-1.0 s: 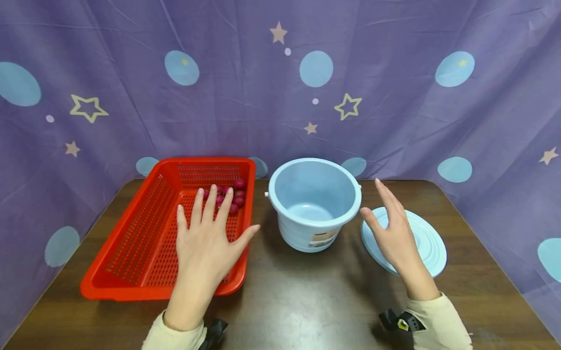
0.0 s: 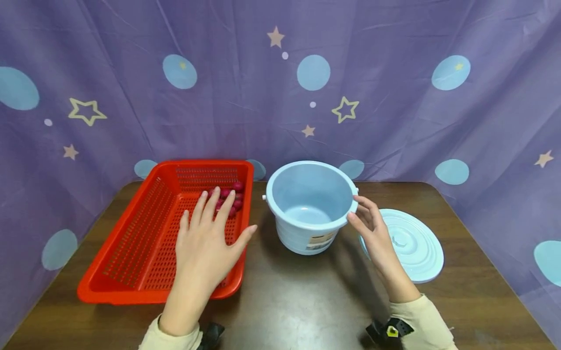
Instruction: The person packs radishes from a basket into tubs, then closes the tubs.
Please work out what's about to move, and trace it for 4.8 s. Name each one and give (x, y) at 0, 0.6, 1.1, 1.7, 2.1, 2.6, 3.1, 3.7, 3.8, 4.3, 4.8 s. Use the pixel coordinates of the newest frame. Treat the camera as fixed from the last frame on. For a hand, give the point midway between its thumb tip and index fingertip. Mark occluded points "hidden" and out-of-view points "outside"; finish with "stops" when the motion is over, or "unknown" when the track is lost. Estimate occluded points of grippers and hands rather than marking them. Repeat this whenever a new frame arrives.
red radish: hidden hidden hidden (205, 197) (205, 197) (205, 197) (205, 197) (204, 197) (204, 197) (205, 192) (214, 183)
left hand: (237, 209) (248, 215) (237, 190) (224, 171) (215, 177) (201, 187) (197, 197) (199, 198) (199, 197) (201, 193) (210, 183)

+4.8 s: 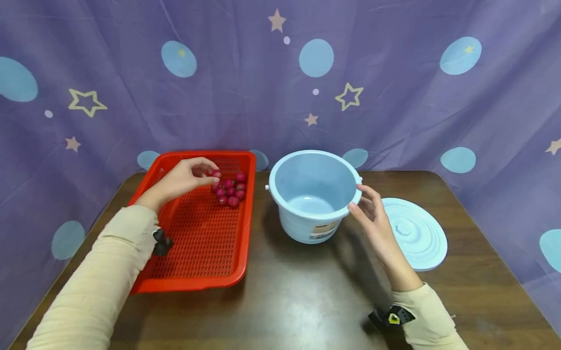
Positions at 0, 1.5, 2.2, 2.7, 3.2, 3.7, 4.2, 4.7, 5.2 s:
red radish: (216, 175) (282, 175) (295, 204) stops
red radish: (223, 200) (223, 200) (223, 200) (223, 200) (223, 200) (223, 200) (223, 201) (215, 193) (214, 181)
left hand: (212, 175) (276, 176) (258, 170) (227, 180) (217, 194) (218, 200) (217, 201) (212, 193) (209, 182)

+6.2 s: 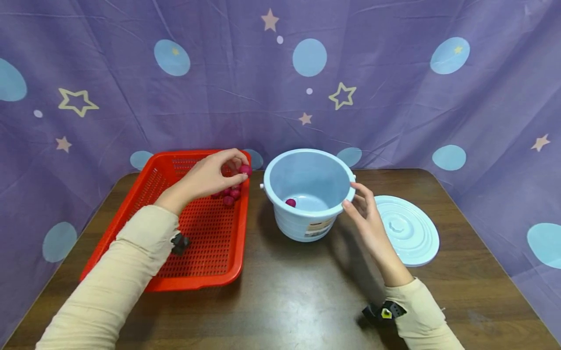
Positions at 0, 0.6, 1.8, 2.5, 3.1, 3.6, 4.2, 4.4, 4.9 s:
red radish: (245, 170) (274, 178) hidden hidden hidden hidden hidden hidden hidden
red radish: (229, 200) (229, 200) (229, 200) (229, 200) (229, 200) (229, 200) (229, 201) (229, 198) (228, 188)
left hand: (241, 171) (267, 179) (246, 178) (225, 184) (224, 196) (223, 200) (222, 200) (222, 198) (221, 188)

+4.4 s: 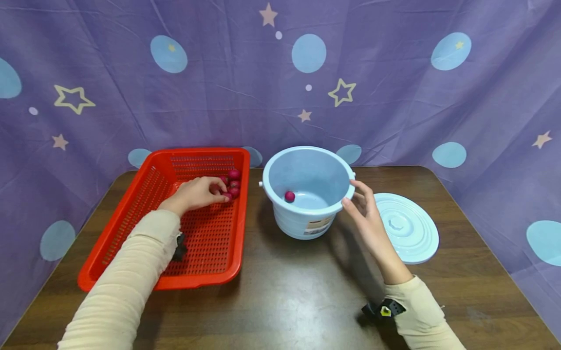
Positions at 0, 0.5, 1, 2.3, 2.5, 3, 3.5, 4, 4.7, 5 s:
red radish: (228, 196) (226, 187) (235, 176) (282, 180) (282, 181) (314, 201) stops
left hand: (220, 196) (219, 186) (228, 176) (274, 181) (274, 182) (263, 174) (237, 170) (224, 180) (226, 195) (228, 196)

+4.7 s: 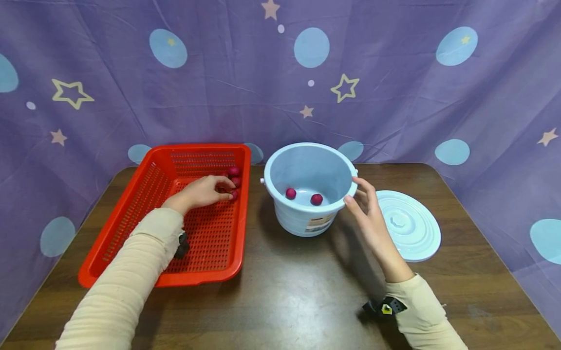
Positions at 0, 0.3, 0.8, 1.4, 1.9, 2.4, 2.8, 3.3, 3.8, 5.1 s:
red radish: (233, 194) (233, 194) (234, 195) (233, 187) (232, 181) (238, 177) (256, 172) (275, 174) (289, 184) hidden
left hand: (227, 192) (229, 193) (229, 196) (228, 189) (224, 182) (234, 178) (250, 174) (270, 176) (284, 186) (231, 169)

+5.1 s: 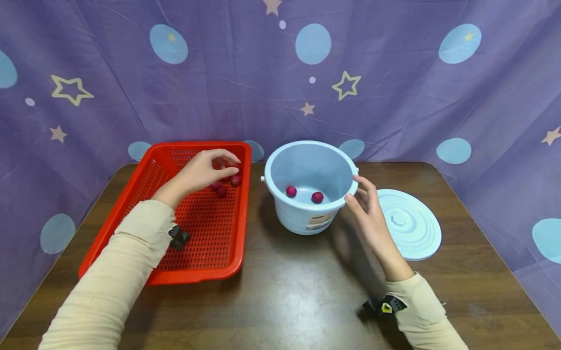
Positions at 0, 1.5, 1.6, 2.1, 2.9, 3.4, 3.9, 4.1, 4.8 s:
red radish: (221, 192) (221, 191) (221, 191) (227, 185) (240, 176) (242, 167) (256, 163) (264, 161) (297, 170)
left hand: (231, 167) (219, 192) (218, 193) (224, 187) (237, 178) (239, 170) (253, 164) (262, 163) (293, 173)

